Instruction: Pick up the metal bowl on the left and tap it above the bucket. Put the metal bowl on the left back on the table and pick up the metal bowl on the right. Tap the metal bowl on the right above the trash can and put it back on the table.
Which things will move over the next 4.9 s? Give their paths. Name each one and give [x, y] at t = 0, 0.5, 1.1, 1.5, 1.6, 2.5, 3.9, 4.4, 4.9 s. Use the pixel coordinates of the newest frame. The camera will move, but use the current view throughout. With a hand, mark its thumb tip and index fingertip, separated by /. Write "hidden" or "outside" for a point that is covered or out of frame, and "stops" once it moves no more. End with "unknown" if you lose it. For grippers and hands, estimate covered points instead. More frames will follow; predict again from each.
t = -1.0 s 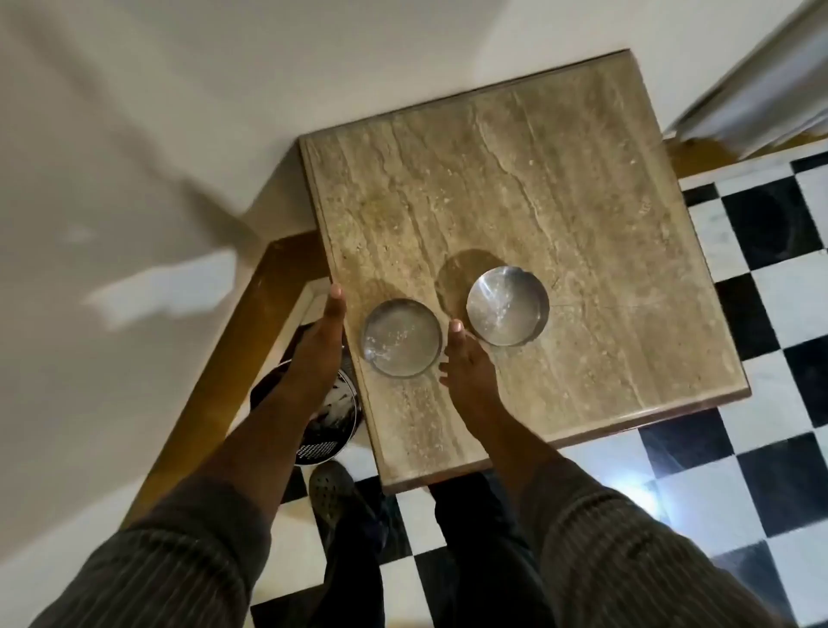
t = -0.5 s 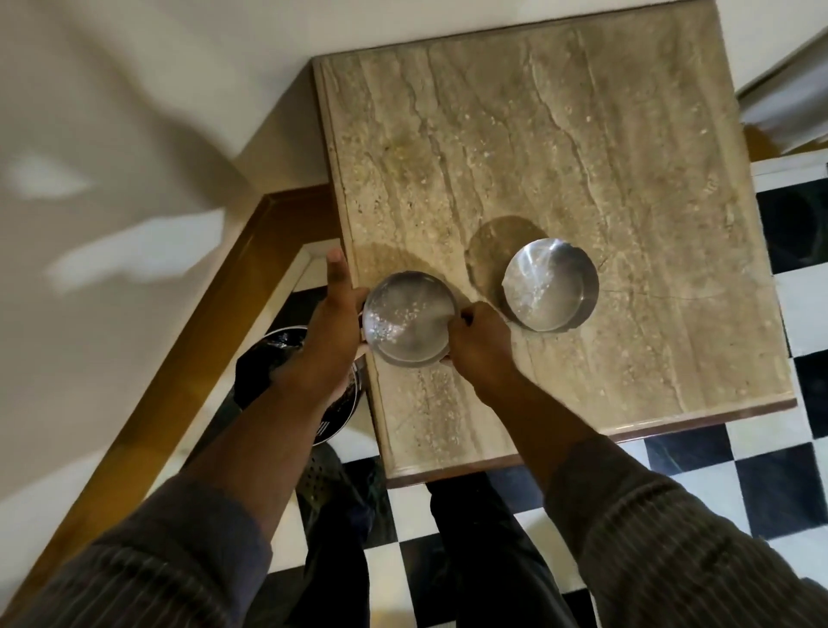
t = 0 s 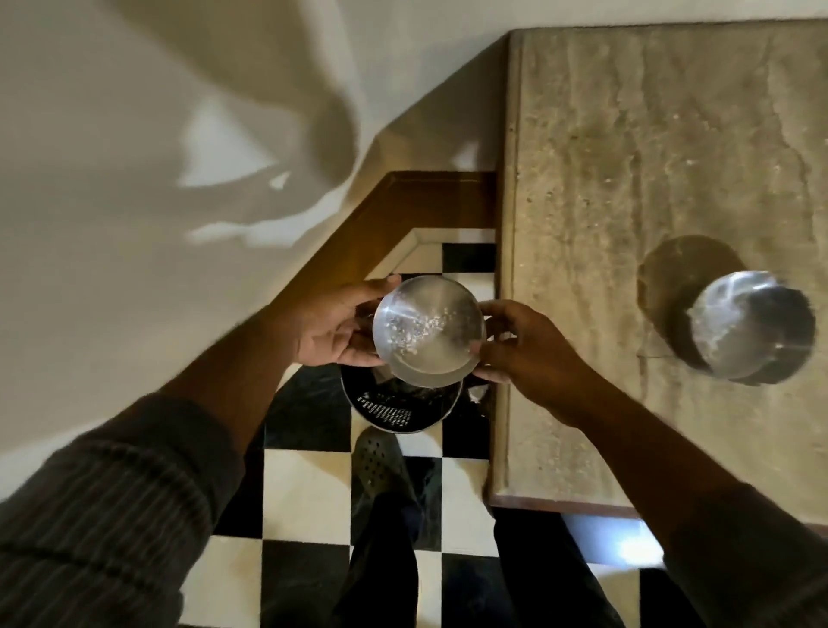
round steel bowl: [428, 331] [376, 353] [405, 341] [405, 356] [409, 363] [491, 325] [592, 313] stops
round steel bowl: [750, 328] [750, 328] [750, 328] [750, 328] [750, 328] [750, 328] [700, 328] [502, 306] [394, 353]
left hand: [401, 286]/[397, 311] [365, 373]/[405, 355] [404, 397]/[390, 294] [408, 407]/[391, 310] [410, 411]/[398, 317] [435, 285]/[460, 301] [760, 277]/[757, 287] [481, 218]/[495, 252] [381, 317]/[378, 334]
right hand: [470, 347]/[469, 313] [415, 366]/[399, 329] [386, 458]/[396, 339] [387, 454]/[402, 338] [420, 477]/[398, 374] [524, 350]/[516, 348] [770, 370]/[761, 357] [563, 330]/[563, 311] [412, 375]/[420, 350]

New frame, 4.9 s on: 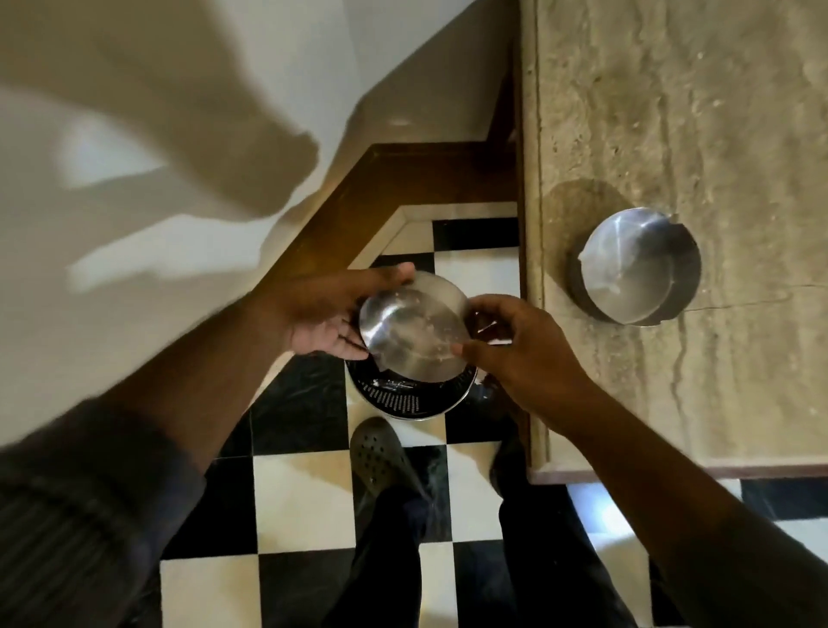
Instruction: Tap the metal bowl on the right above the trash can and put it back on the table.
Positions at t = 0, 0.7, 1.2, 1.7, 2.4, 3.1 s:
round steel bowl: [417, 328] [408, 328] [425, 334] [411, 338] [608, 261] [703, 269]
left hand: [417, 278]/[402, 305] [424, 393]/[421, 258] [434, 402]/[431, 284] [442, 385]/[423, 282] [601, 193]/[639, 226] [812, 193]/[734, 224]
right hand: [451, 345]/[458, 317] [515, 345]/[637, 195] [458, 422]/[504, 281] [452, 372]/[434, 335] [733, 270]/[706, 290] [827, 288]/[801, 300]

